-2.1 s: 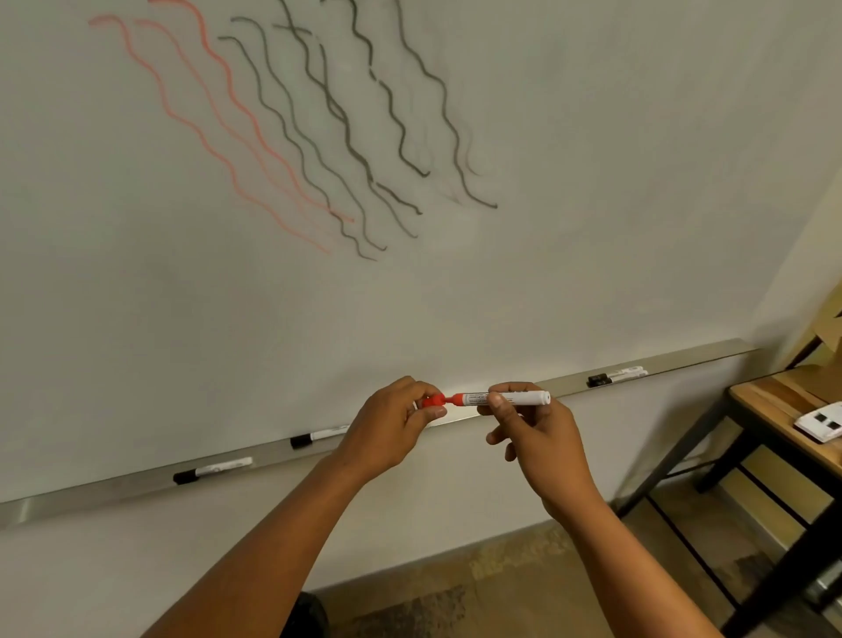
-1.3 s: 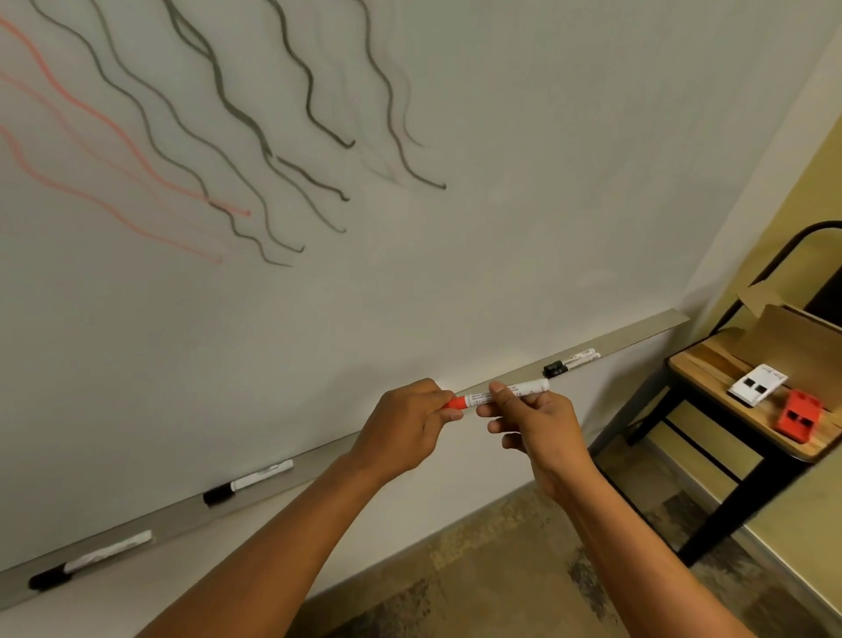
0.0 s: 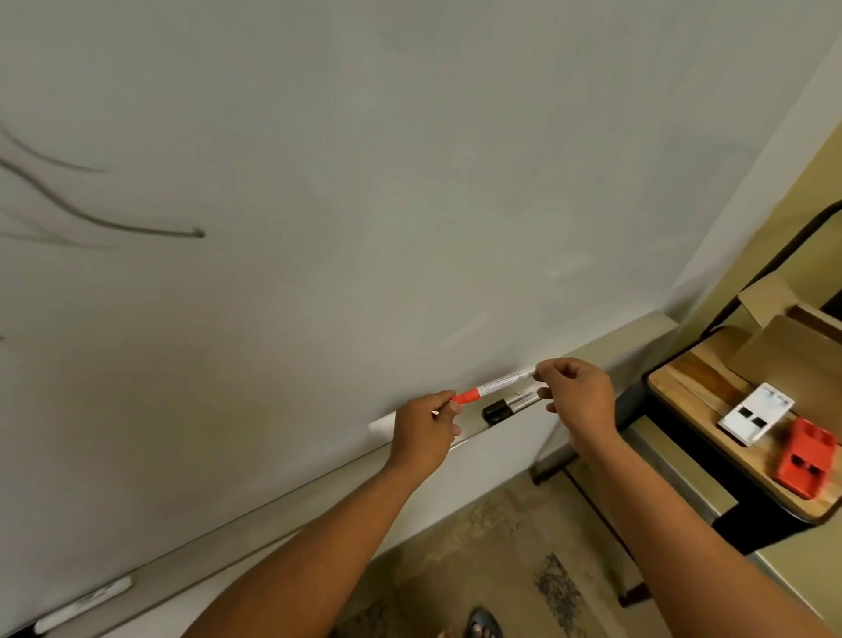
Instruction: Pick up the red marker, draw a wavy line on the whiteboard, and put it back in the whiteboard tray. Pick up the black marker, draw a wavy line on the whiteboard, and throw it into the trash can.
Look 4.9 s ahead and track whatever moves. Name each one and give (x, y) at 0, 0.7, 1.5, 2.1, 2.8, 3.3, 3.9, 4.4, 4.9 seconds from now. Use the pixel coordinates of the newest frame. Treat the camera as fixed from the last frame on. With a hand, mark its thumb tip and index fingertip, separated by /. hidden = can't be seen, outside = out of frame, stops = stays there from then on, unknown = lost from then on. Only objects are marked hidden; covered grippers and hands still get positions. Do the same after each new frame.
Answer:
black marker with white barrel: (76, 608) (76, 608) (76, 608) (76, 608) (76, 608) (76, 608) (65, 617) outside outside
left hand: (449, 405)/(460, 399) (475, 398)/(487, 408) (468, 409)/(473, 430) (413, 438)/(421, 447) outside/(124, 637) outside outside outside outside
right hand: (546, 365)/(537, 366) (553, 366)/(542, 365) (543, 368)/(539, 360) (454, 417)/(441, 410) (187, 601)/(175, 580) outside/(27, 635) (58, 632)/(55, 623) outside outside

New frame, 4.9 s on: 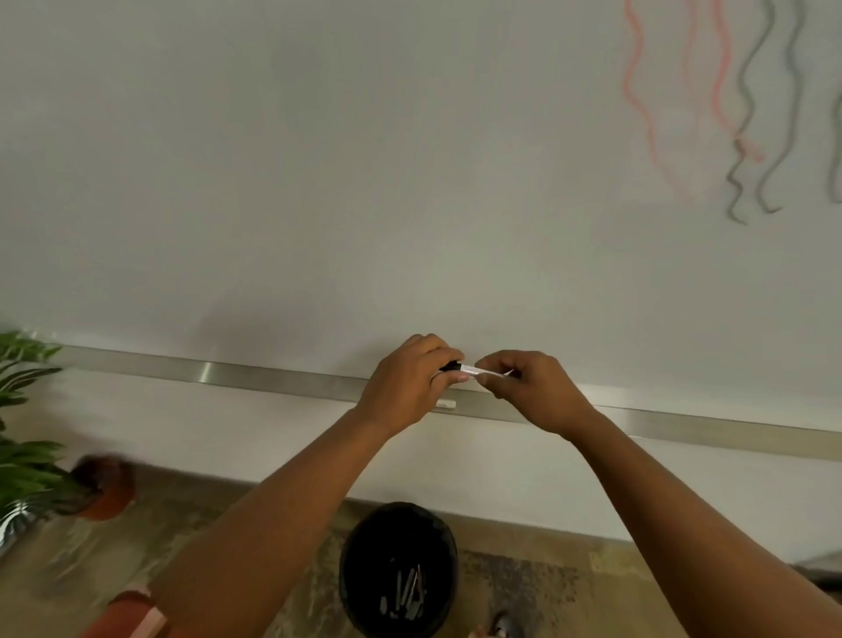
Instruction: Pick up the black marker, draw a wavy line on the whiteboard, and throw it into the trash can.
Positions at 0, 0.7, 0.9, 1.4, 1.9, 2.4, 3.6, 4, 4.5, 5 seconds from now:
black marker with white barrel: (476, 371) (530, 279) (530, 265) (516, 248) (580, 98) outside (557, 104) (584, 179) outside outside
left hand: (461, 370)/(459, 356) (496, 282)/(482, 275) (492, 261)/(475, 260) (455, 247)/(453, 234) (496, 66)/(483, 83) outside outside stops
right hand: (482, 374)/(476, 373) (505, 246)/(482, 286) (499, 236)/(477, 272) (464, 222)/(447, 257) (493, 36)/(504, 103) outside (543, 59)/(541, 34) (575, 136)/(568, 112) outside outside

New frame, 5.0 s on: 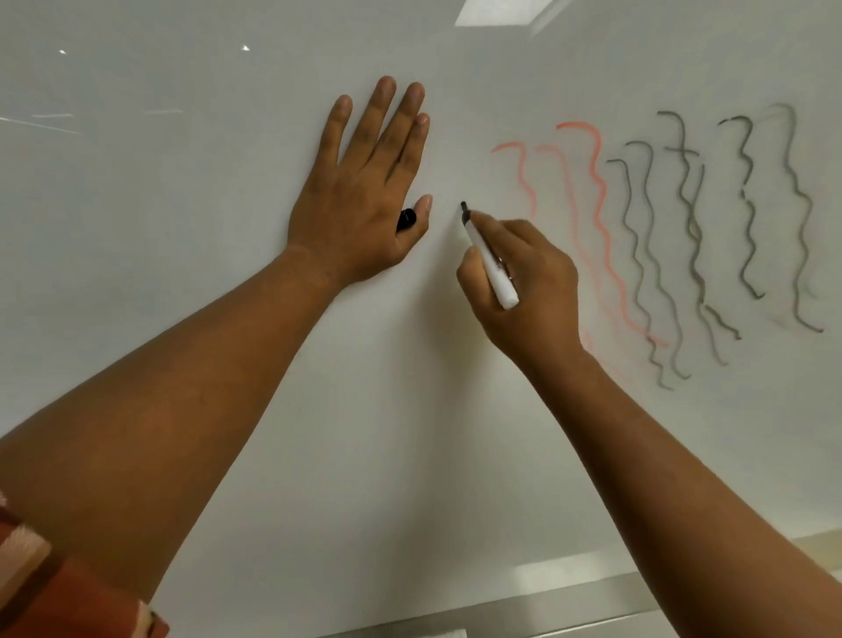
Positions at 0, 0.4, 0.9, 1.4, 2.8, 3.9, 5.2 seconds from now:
black marker with white barrel: (489, 258) (528, 365) (578, 405) (545, 407) (420, 574) outside outside
left hand: (431, 191)/(422, 103) (429, 190)/(420, 105) (427, 192)/(418, 111) (428, 268)/(419, 218) (374, 575)/(354, 614) outside outside
right hand: (474, 249)/(474, 211) (521, 360)/(515, 326) (566, 399)/(549, 388) (528, 399)/(510, 380) (398, 576)/(384, 588) outside outside

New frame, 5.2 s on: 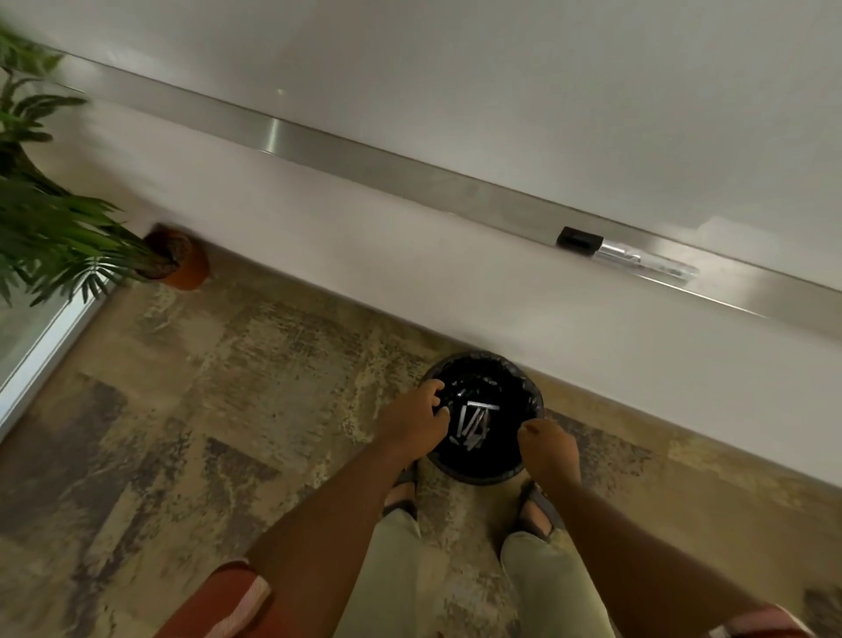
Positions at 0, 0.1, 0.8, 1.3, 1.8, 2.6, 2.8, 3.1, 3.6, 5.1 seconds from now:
black marker with white printed barrel: (625, 255) (625, 255) (625, 255) (614, 257) (654, 233) outside outside outside outside hidden
left hand: (446, 405)/(440, 379) (453, 399)/(447, 374) (543, 291)/(555, 286) (595, 265)/(597, 243) (638, 222)/(642, 167) outside/(834, 169) outside outside outside unknown
right hand: (528, 433)/(527, 450) (533, 422)/(530, 443) (610, 299)/(596, 281) (706, 277)/(681, 262) (744, 239)/(730, 247) outside outside outside outside unknown

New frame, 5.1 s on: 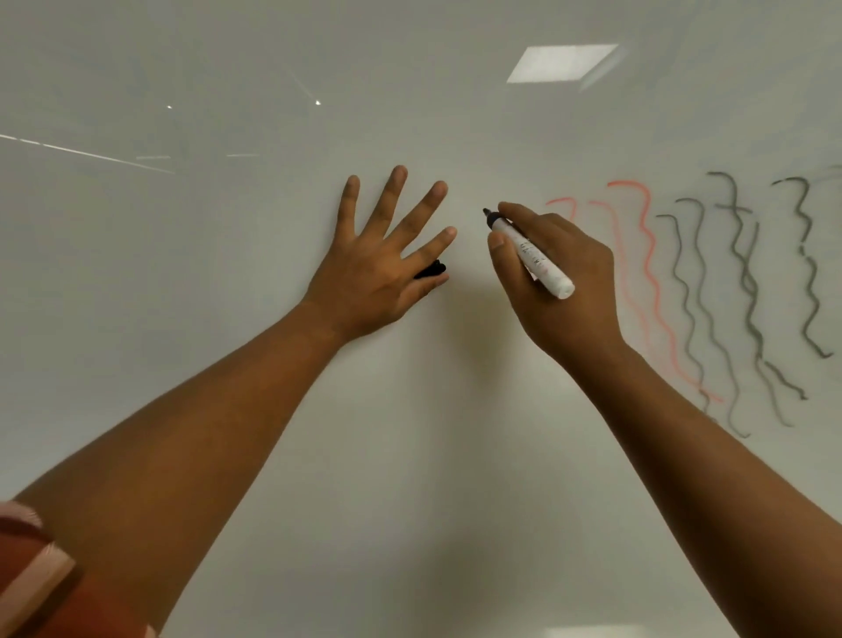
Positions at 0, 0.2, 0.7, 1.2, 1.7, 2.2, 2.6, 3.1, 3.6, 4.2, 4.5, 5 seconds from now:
black marker with white printed barrel: (529, 254) (515, 249) (517, 292) (543, 397) (555, 350) (513, 246) (531, 345) (538, 493) (515, 329) (521, 283) (534, 374) (536, 523)
left hand: (442, 268)/(445, 215) (439, 267)/(443, 213) (438, 266)/(438, 208) (436, 264)/(439, 208) (437, 263)/(439, 208) (437, 265)/(438, 210) (435, 265)/(438, 210) (437, 265)/(439, 210) (427, 259)/(430, 203) (435, 263)/(439, 210) stops
right hand: (503, 227)/(501, 205) (492, 227)/(498, 199) (500, 269)/(502, 244) (530, 373)/(529, 351) (534, 324)/(531, 307) (498, 231)/(503, 196) (516, 328)/(516, 298) (529, 473)/(527, 445) (496, 310)/(499, 275) (507, 269)/(502, 245) (522, 358)/(523, 331) (526, 504)/(525, 479)

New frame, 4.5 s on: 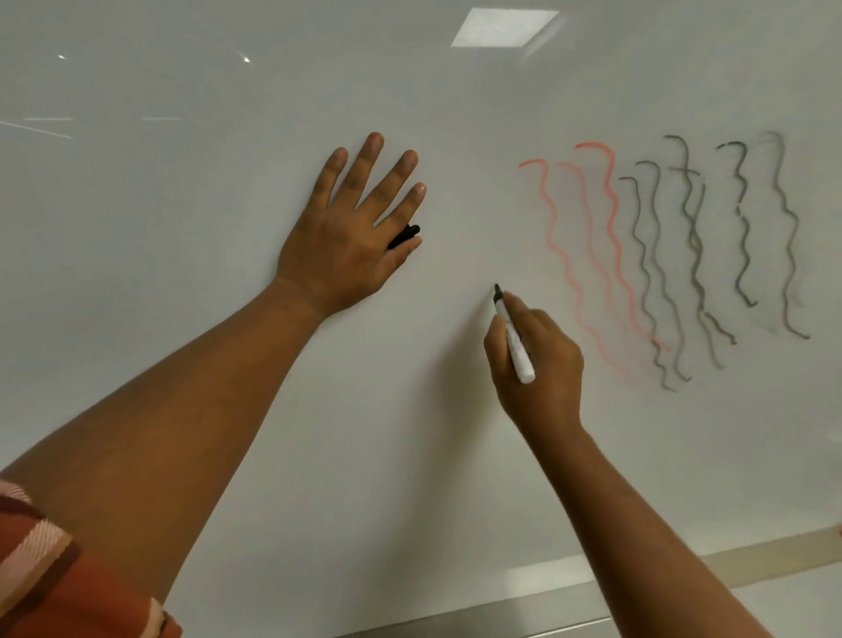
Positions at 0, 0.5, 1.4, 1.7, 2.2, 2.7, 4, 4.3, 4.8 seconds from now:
black marker with white printed barrel: (513, 335) (516, 476) (519, 469) (529, 472) (520, 527) (469, 578) outside outside outside
left hand: (411, 228)/(410, 171) (412, 226)/(412, 172) (448, 289)/(431, 262) (450, 413)/(441, 383) (442, 538)/(433, 521) (429, 604)/(428, 583) outside outside outside
right hand: (502, 321)/(500, 294) (507, 458)/(503, 437) (493, 449)/(498, 449) (504, 456)/(497, 451) (512, 505)/(484, 513) (466, 555)/(445, 581) outside outside outside

